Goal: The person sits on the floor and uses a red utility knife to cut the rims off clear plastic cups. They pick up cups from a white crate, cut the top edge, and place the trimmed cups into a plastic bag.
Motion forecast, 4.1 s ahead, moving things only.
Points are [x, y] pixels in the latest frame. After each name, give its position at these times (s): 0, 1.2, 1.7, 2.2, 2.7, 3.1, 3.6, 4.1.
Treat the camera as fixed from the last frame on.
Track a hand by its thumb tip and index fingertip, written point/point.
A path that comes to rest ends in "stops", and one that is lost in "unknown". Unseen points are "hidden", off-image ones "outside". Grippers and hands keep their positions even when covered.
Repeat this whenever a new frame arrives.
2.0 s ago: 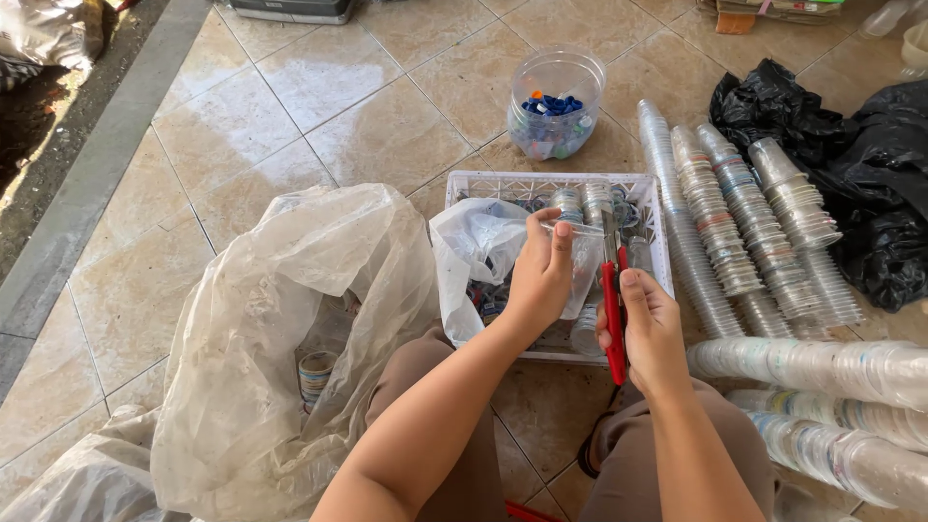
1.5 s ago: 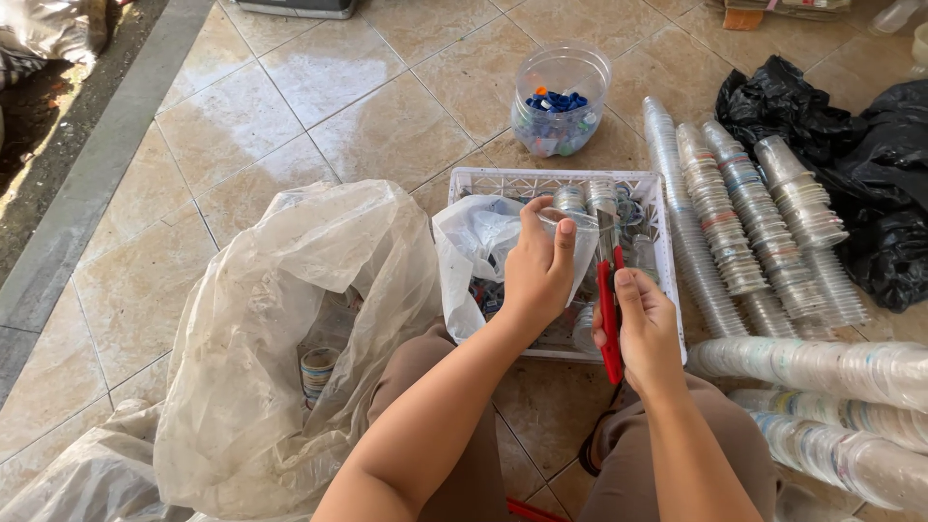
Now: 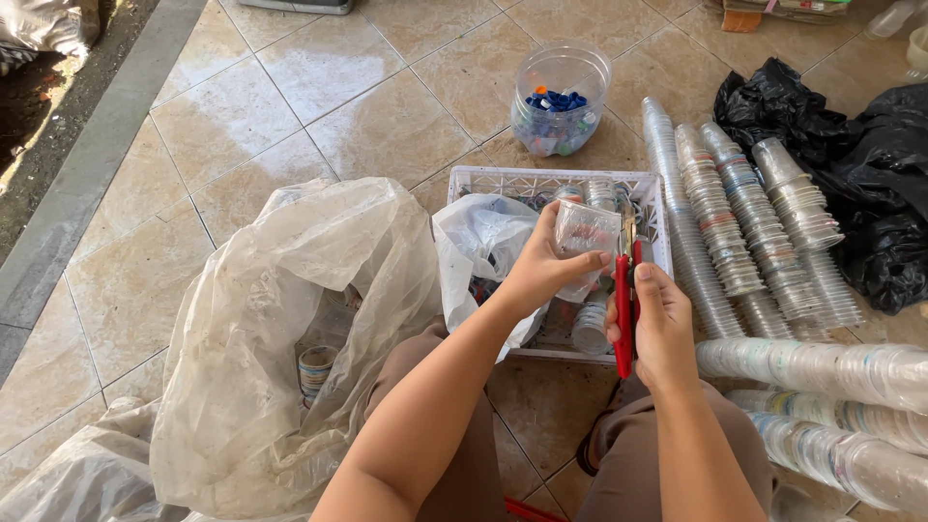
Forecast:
red utility knife: [625, 297] [613, 298] [615, 298] [616, 297] [613, 295] [603, 301] [664, 282] [671, 289]
left hand: [607, 258]/[578, 198] [558, 206]/[569, 201] [561, 208]/[580, 231] [568, 215]/[580, 238] [570, 213]/[565, 209] [568, 214]/[563, 210] [578, 223]/[593, 204] [555, 226]/[591, 219]
right hand: [647, 265]/[617, 278] [638, 268]/[608, 277] [638, 265]/[612, 278] [639, 264]/[613, 277] [635, 265]/[609, 277] [623, 271]/[600, 283] [663, 257]/[660, 257] [649, 263]/[646, 252]

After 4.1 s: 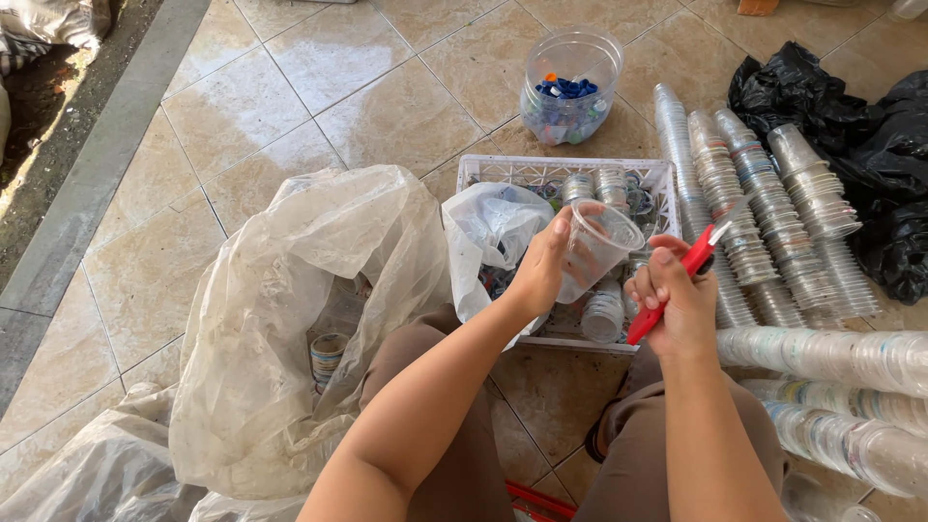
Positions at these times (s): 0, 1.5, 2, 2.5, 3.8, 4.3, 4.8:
clear plastic cup: [596, 248] [443, 211] [455, 215] [474, 211] [549, 260] [545, 251] [536, 251]
red utility knife: [682, 278] hidden hidden hidden [613, 309] [600, 307] [586, 310]
left hand: [563, 215]/[600, 208] [395, 205]/[445, 191] [408, 205]/[461, 192] [420, 204]/[472, 191] [560, 285]/[574, 230] [558, 270]/[574, 221] [546, 253]/[559, 216]
right hand: [659, 252]/[656, 241] outside unknown

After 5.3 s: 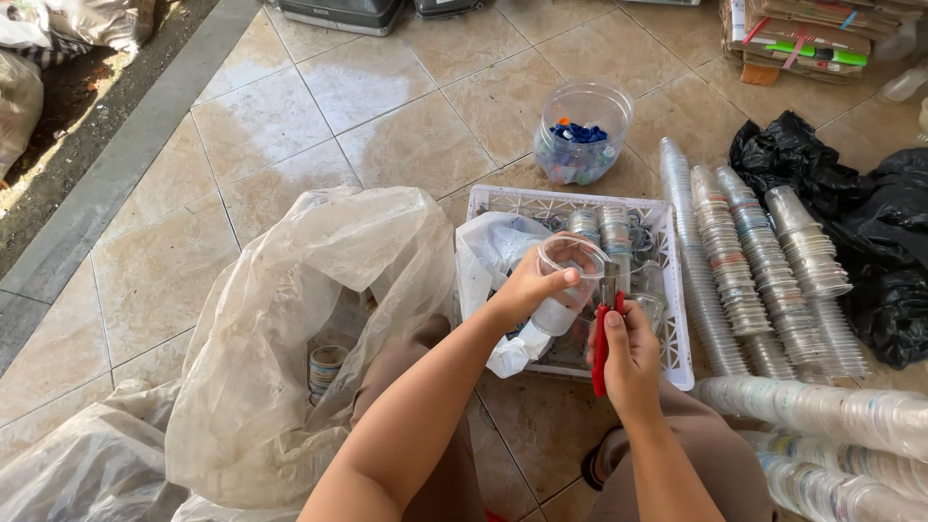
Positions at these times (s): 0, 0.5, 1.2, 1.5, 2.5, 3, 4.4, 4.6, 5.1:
clear plastic cup: [567, 281] [575, 292] [578, 292] [577, 289] [570, 288] [569, 290] [576, 282] [581, 284] [597, 278]
red utility knife: [602, 331] [603, 337] [607, 338] [609, 336] [602, 333] [602, 332] [606, 325] [648, 327] [654, 325]
left hand: [579, 276]/[592, 246] [588, 266]/[597, 250] [595, 262]/[594, 254] [597, 263]/[592, 252] [592, 252]/[578, 247] [593, 252]/[583, 255] [584, 237]/[578, 247] [596, 248]/[585, 251] [624, 296]/[589, 244]
right hand: [616, 312]/[595, 320] [619, 310]/[598, 319] [622, 303]/[602, 317] [622, 303]/[603, 319] [612, 296]/[595, 311] [610, 297]/[594, 314] [619, 294]/[603, 310] [625, 297]/[631, 295] [629, 299]/[631, 293]

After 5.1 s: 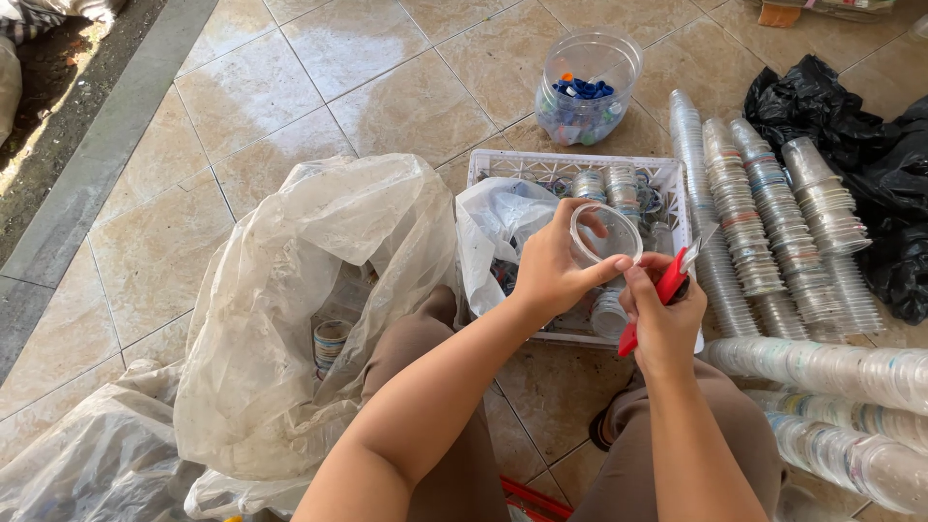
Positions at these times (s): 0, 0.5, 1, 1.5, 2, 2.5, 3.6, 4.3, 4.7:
clear plastic cup: [602, 245] [597, 247] [597, 262] [534, 205] [527, 228] [566, 261] [486, 211] [563, 249] [584, 252]
red utility knife: [663, 291] [665, 284] [671, 281] [608, 278] [598, 267] [611, 277] [581, 268] [608, 268] [624, 280]
left hand: [631, 263]/[593, 209] [615, 304]/[590, 202] [620, 312]/[602, 213] [571, 226]/[514, 170] [561, 256]/[517, 185] [563, 277]/[563, 191] [518, 229]/[433, 158] [574, 294]/[586, 204] [589, 290]/[608, 202]
right hand: [636, 265]/[639, 259] [639, 268]/[636, 264] [649, 264]/[642, 266] [584, 249]/[590, 256] [576, 244]/[574, 236] [572, 260]/[580, 255] [566, 237]/[565, 247] [622, 254]/[598, 280] [638, 263]/[616, 291]

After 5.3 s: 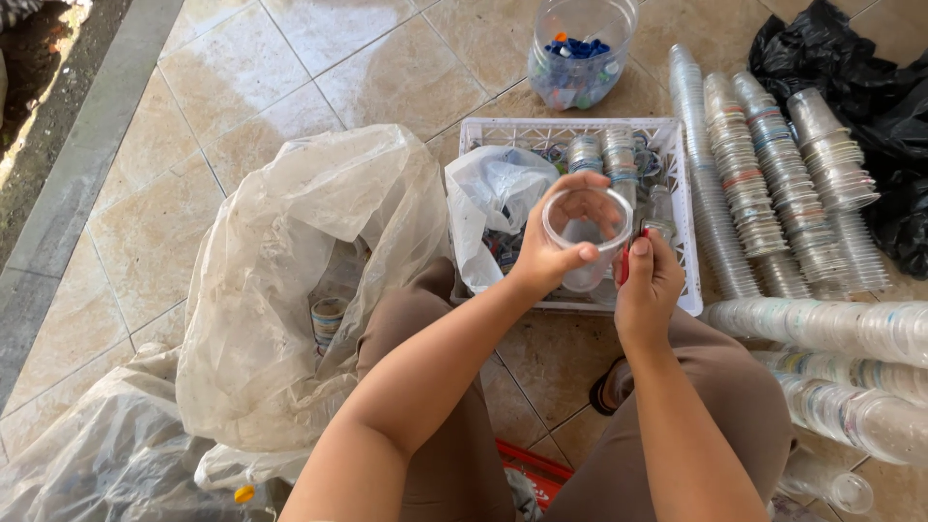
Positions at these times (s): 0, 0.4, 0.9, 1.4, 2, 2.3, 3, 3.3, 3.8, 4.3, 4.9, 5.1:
left hand: [597, 264]/[605, 180] [600, 255]/[607, 180] [619, 256]/[609, 184] [626, 238]/[602, 177] [625, 231]/[599, 180] [626, 227]/[595, 179] [632, 220]/[598, 184] [581, 202]/[595, 172] [584, 195]/[591, 175] [580, 192]/[582, 183] [562, 196]/[586, 179] [560, 196]/[586, 178]
right hand: [643, 240]/[621, 273] [644, 239]/[620, 274] [651, 244]/[627, 279] [654, 240]/[626, 283] [647, 246]/[620, 289] [648, 244]/[623, 286] [648, 240]/[621, 284] [650, 239]/[622, 282] [647, 239]/[622, 280] [620, 242]/[610, 280] [658, 234]/[627, 260] [664, 239]/[634, 254]

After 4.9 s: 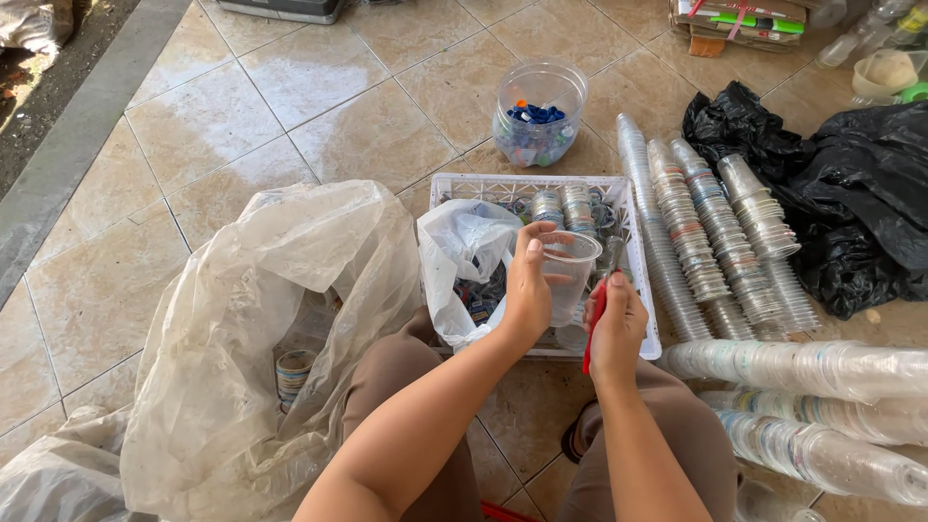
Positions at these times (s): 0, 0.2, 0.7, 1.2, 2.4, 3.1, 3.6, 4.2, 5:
clear plastic cup: [566, 273] [566, 272] [573, 265] [533, 239] [575, 257] [584, 254] [579, 268] [571, 263] [577, 270]
red utility knife: [600, 309] [604, 307] [622, 306] [584, 316] [613, 284] [627, 285] [621, 283] [618, 281] [615, 300]
left hand: [532, 239]/[553, 224] [531, 239]/[553, 224] [552, 258]/[562, 225] [511, 227]/[521, 200] [545, 239]/[570, 213] [600, 281]/[562, 188] [599, 283]/[578, 204] [545, 225]/[572, 202] [571, 273]/[586, 213]
right hand: [619, 275]/[592, 299] [624, 280]/[598, 293] [598, 281]/[596, 282] [553, 296]/[554, 298] [607, 293]/[593, 295] [617, 288]/[605, 297] [615, 286]/[603, 296] [610, 285]/[599, 295] [623, 291]/[605, 303]

